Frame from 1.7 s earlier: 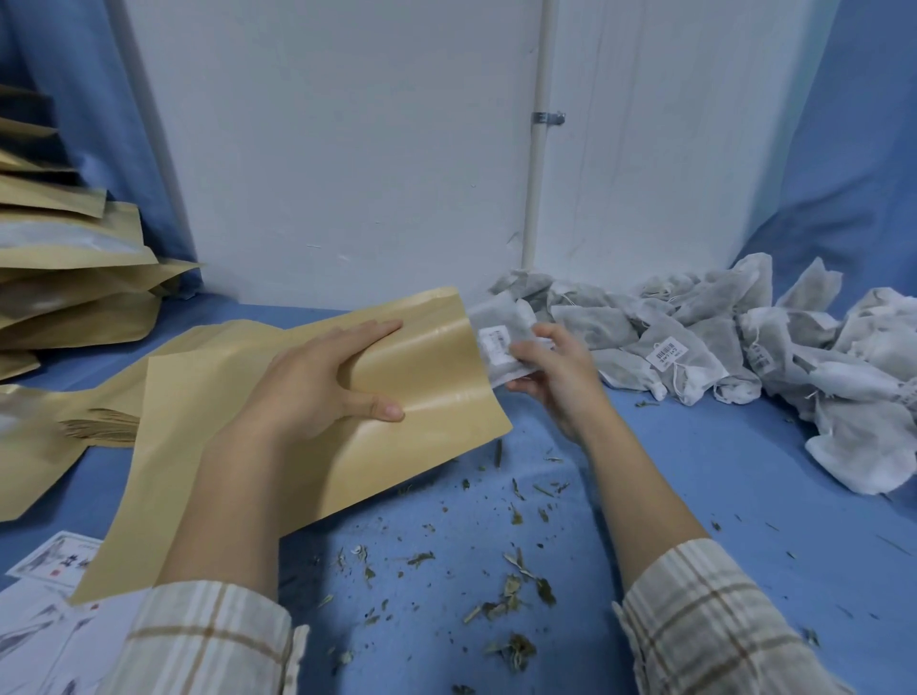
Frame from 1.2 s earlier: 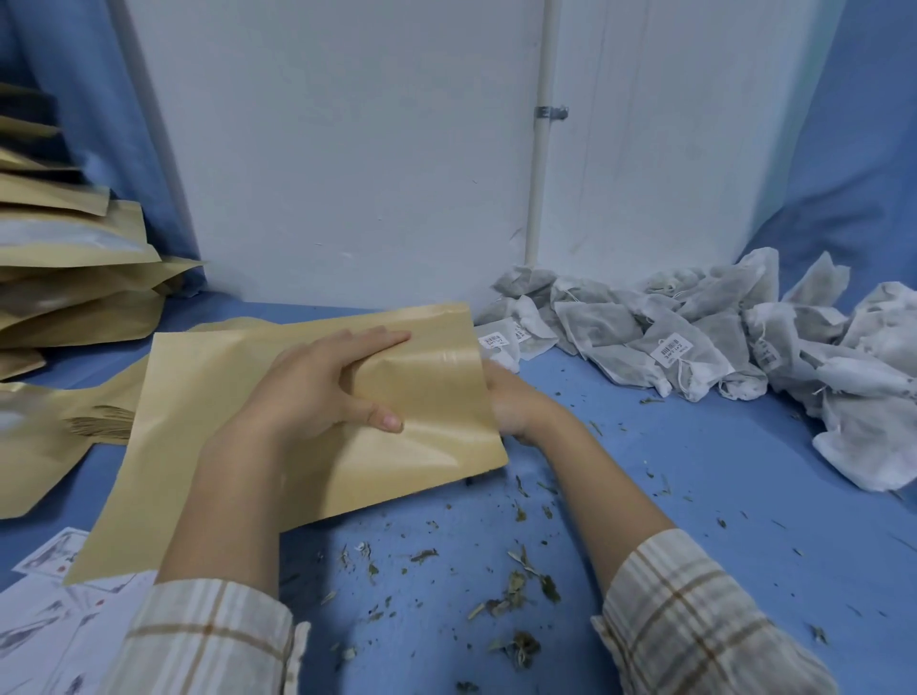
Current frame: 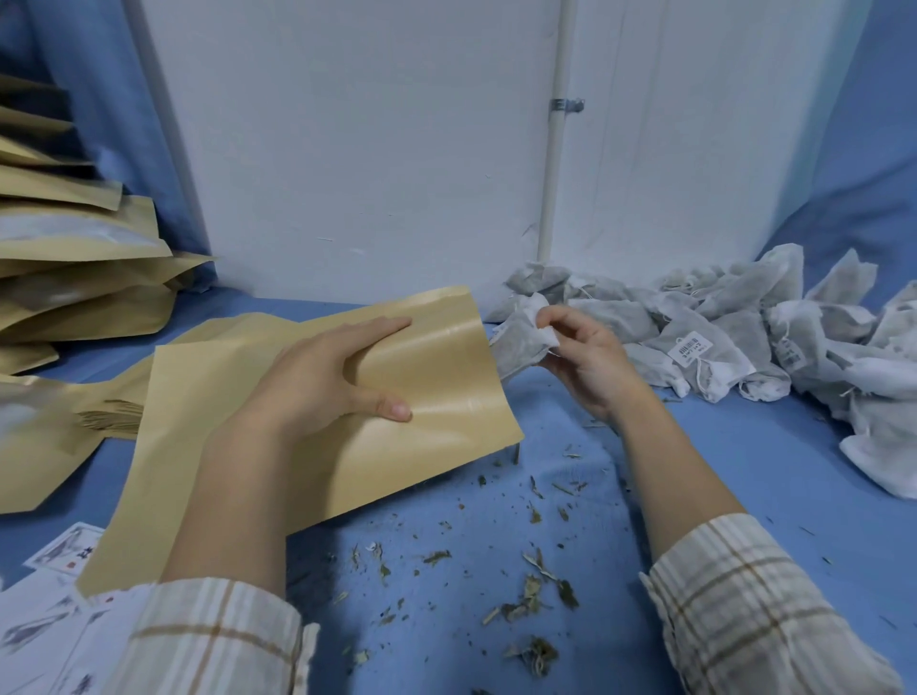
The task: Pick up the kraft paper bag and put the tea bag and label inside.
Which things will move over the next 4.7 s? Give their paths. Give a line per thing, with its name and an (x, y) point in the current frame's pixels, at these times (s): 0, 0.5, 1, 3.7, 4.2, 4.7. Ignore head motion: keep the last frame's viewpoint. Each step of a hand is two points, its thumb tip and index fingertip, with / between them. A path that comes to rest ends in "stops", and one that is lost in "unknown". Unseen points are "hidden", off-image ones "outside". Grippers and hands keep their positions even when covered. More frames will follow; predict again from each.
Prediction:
kraft paper bag with window: (304, 427) (330, 420) (303, 415) outside outside outside
left hand: (411, 414)/(416, 313) (431, 421)/(443, 317) (414, 397)/(404, 298) outside/(30, 553) outside outside
right hand: (533, 339)/(533, 329) (486, 339)/(491, 352) (527, 356)/(533, 355) unknown

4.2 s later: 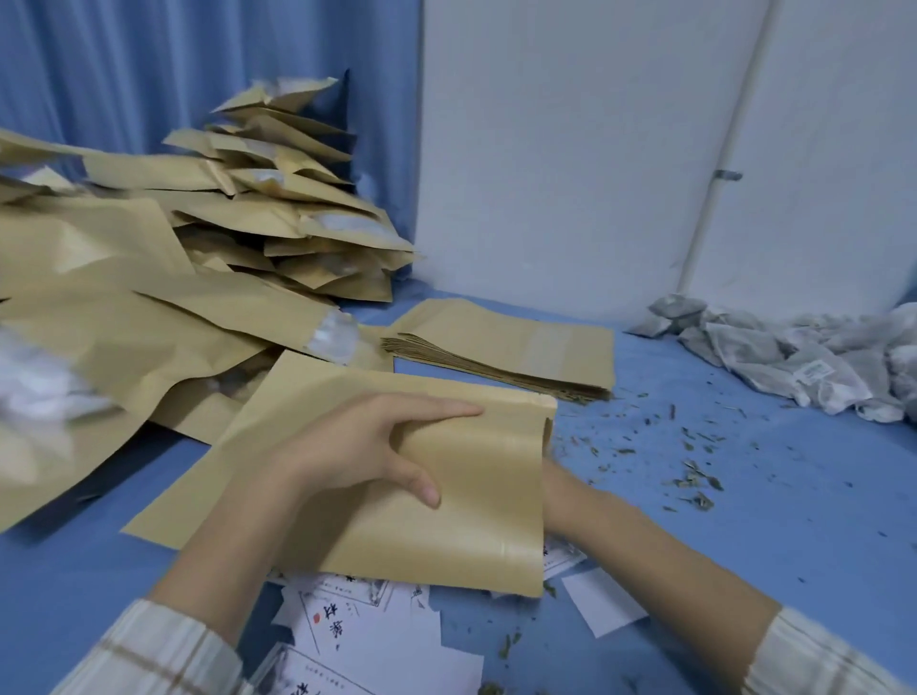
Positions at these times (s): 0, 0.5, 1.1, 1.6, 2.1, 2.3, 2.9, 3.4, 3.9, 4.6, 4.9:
kraft paper bag with window: (365, 470) (355, 463) (385, 482) (371, 486) (472, 433) (501, 369) (520, 248) (569, 306) (586, 343) (557, 344) (576, 335)
printed paper label: (559, 556) (559, 556) (554, 571) (576, 511) hidden hidden hidden hidden hidden hidden hidden
left hand: (440, 506)/(487, 406) (415, 499)/(469, 411) (412, 518)/(471, 426) (417, 520)/(476, 426) (494, 532)/(523, 372) (525, 467)/(557, 319) (498, 106)/(504, 83) (480, 76)/(482, 78) (528, 150)/(531, 146) (486, 139)/(457, 182) (481, 119)/(475, 170)

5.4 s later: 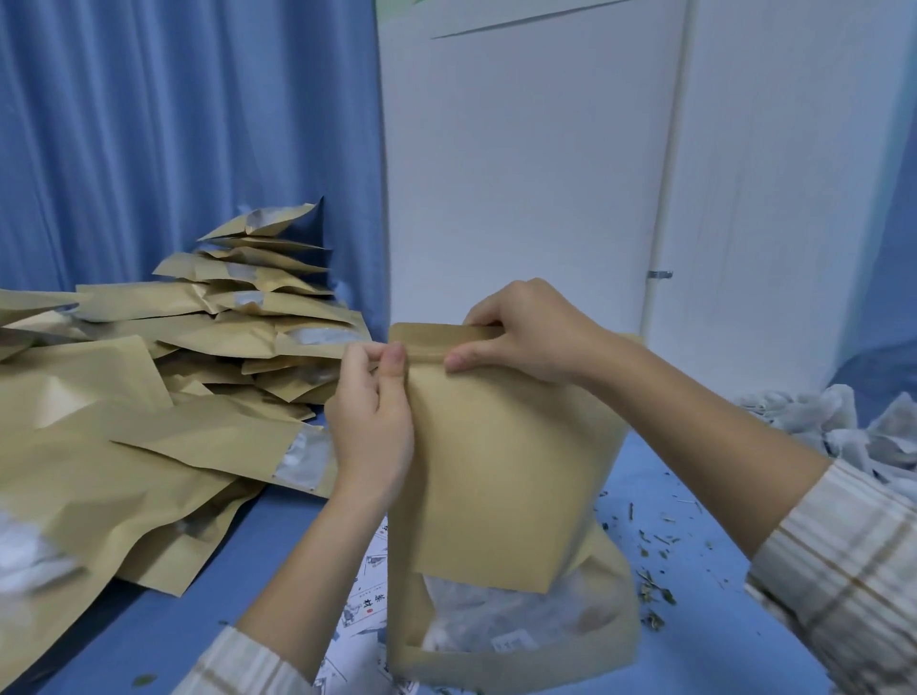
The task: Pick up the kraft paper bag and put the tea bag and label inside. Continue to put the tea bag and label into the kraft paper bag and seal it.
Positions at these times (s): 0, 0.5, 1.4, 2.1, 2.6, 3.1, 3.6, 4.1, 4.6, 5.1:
kraft paper bag with window: (509, 504) (509, 502) (472, 474) (472, 477) (356, 450) (87, 291) (201, 404) stops
kraft paper bag with window: (528, 449) (528, 449) (528, 449) (528, 449) (528, 449) (528, 449) (528, 449) (528, 449) (504, 451) (406, 315)
left hand: (387, 340)/(399, 364) (460, 341)/(427, 347) (398, 350)/(397, 345) (396, 419)/(404, 425) (285, 491)/(283, 504) (26, 414)/(115, 403) (251, 441)/(270, 429) (412, 464)/(418, 473) (456, 435)/(467, 450) (417, 426)/(418, 401)
right hand: (432, 360)/(471, 353) (495, 368)/(511, 358) (568, 348)/(593, 348) (535, 390)/(540, 385) (411, 428)/(428, 426) (126, 305)/(144, 317) (221, 408)/(214, 423) (444, 472)/(455, 446) (456, 461)/(453, 454) (467, 431)/(448, 425)

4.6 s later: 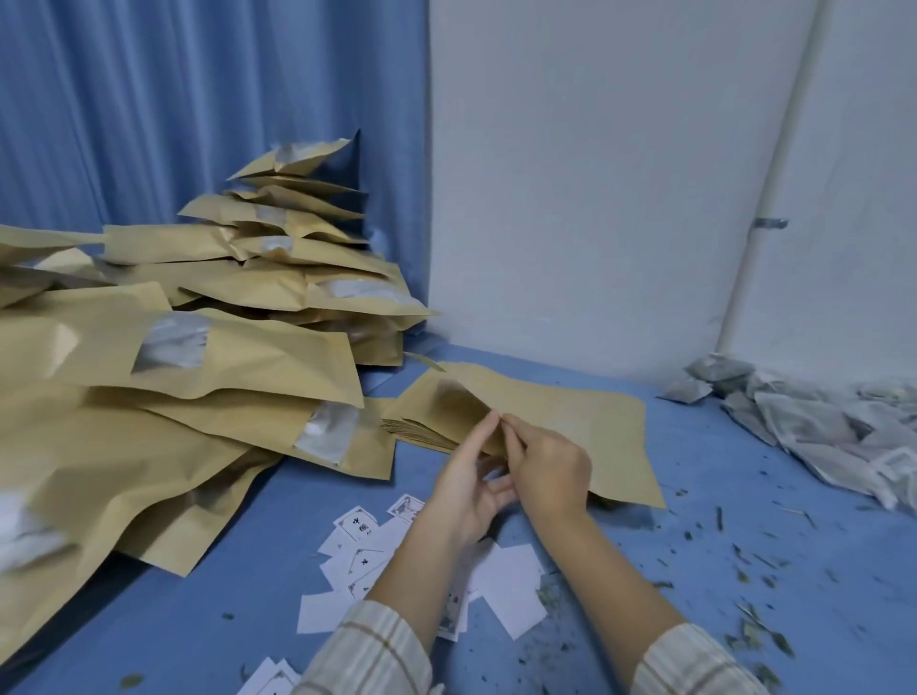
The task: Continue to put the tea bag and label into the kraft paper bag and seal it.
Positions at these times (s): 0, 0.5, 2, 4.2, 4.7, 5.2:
kraft paper bag with window: (552, 427) (454, 270) (465, 576) (494, 496) (555, 547) (599, 508)
left hand: (507, 414)/(520, 433) (462, 404)/(464, 370) (577, 556)/(579, 558) (605, 559)/(611, 538) (712, 588)/(697, 510) (762, 627)/(754, 494)
right hand: (504, 444)/(501, 435) (530, 417)/(503, 406) (572, 606)/(562, 601) (602, 542)/(619, 564) unknown

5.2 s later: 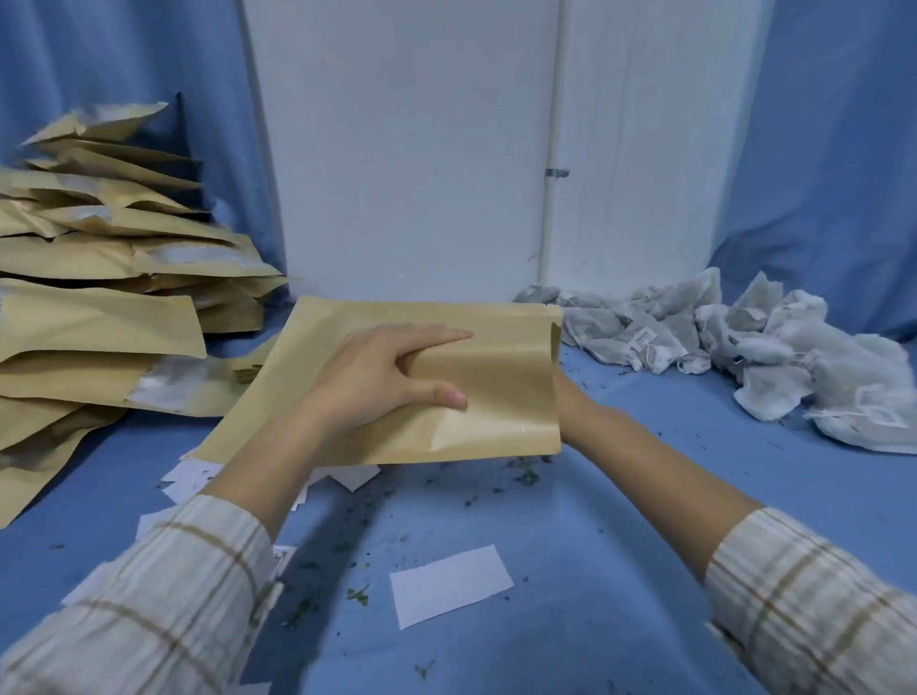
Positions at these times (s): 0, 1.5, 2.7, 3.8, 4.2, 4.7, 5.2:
kraft paper bag with window: (401, 380) (476, 347) (493, 345) (534, 356) (530, 352) (530, 353) (515, 350)
white mesh tea bag: (653, 345) (615, 331) hidden hidden hidden hidden hidden
white mesh tea bag: (715, 332) (715, 332) (715, 332) (715, 332) (715, 332) (715, 332) (662, 316)
left hand: (473, 403)/(479, 329) (543, 355)/(535, 312) (563, 356)/(551, 308) (603, 364)/(595, 324) (603, 359)/(594, 316) (605, 363)/(596, 317) (588, 351)/(574, 307)
right hand: (518, 367)/(519, 369) (629, 338)/(623, 333) (637, 348)/(635, 347) (611, 339)/(590, 332) (649, 347)/(647, 354) (729, 355)/(751, 345) (681, 312)/(674, 311)

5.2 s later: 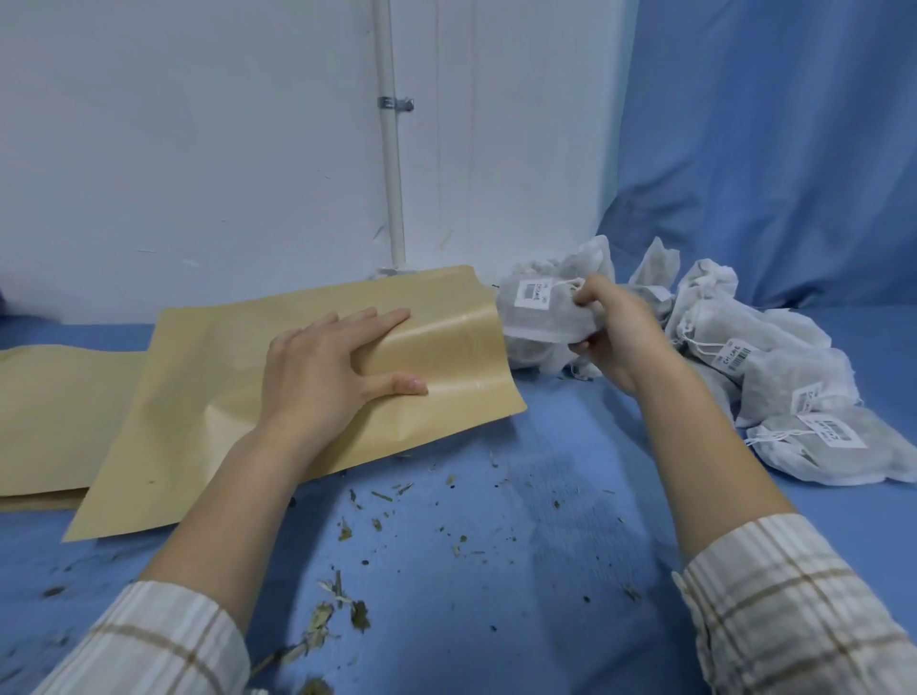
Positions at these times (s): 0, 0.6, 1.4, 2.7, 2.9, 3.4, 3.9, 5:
kraft paper bag with window: (308, 394) (336, 394) (278, 394) (284, 406) (282, 404) (350, 404) (324, 414) hidden
white mesh tea bag: hidden (555, 344) (519, 328) hidden hidden hidden hidden hidden
left hand: (433, 384)/(413, 306) (447, 415)/(445, 326) (414, 383)/(390, 309) (414, 388)/(397, 313) (413, 385)/(393, 310) (455, 402)/(451, 323) (494, 363)/(495, 318) unknown
right hand: (572, 301)/(562, 301) (470, 386)/(463, 383) (530, 339)/(532, 341) (529, 361)/(528, 331) (538, 348)/(540, 316) (495, 339)/(496, 337) (459, 372)/(441, 365) unknown

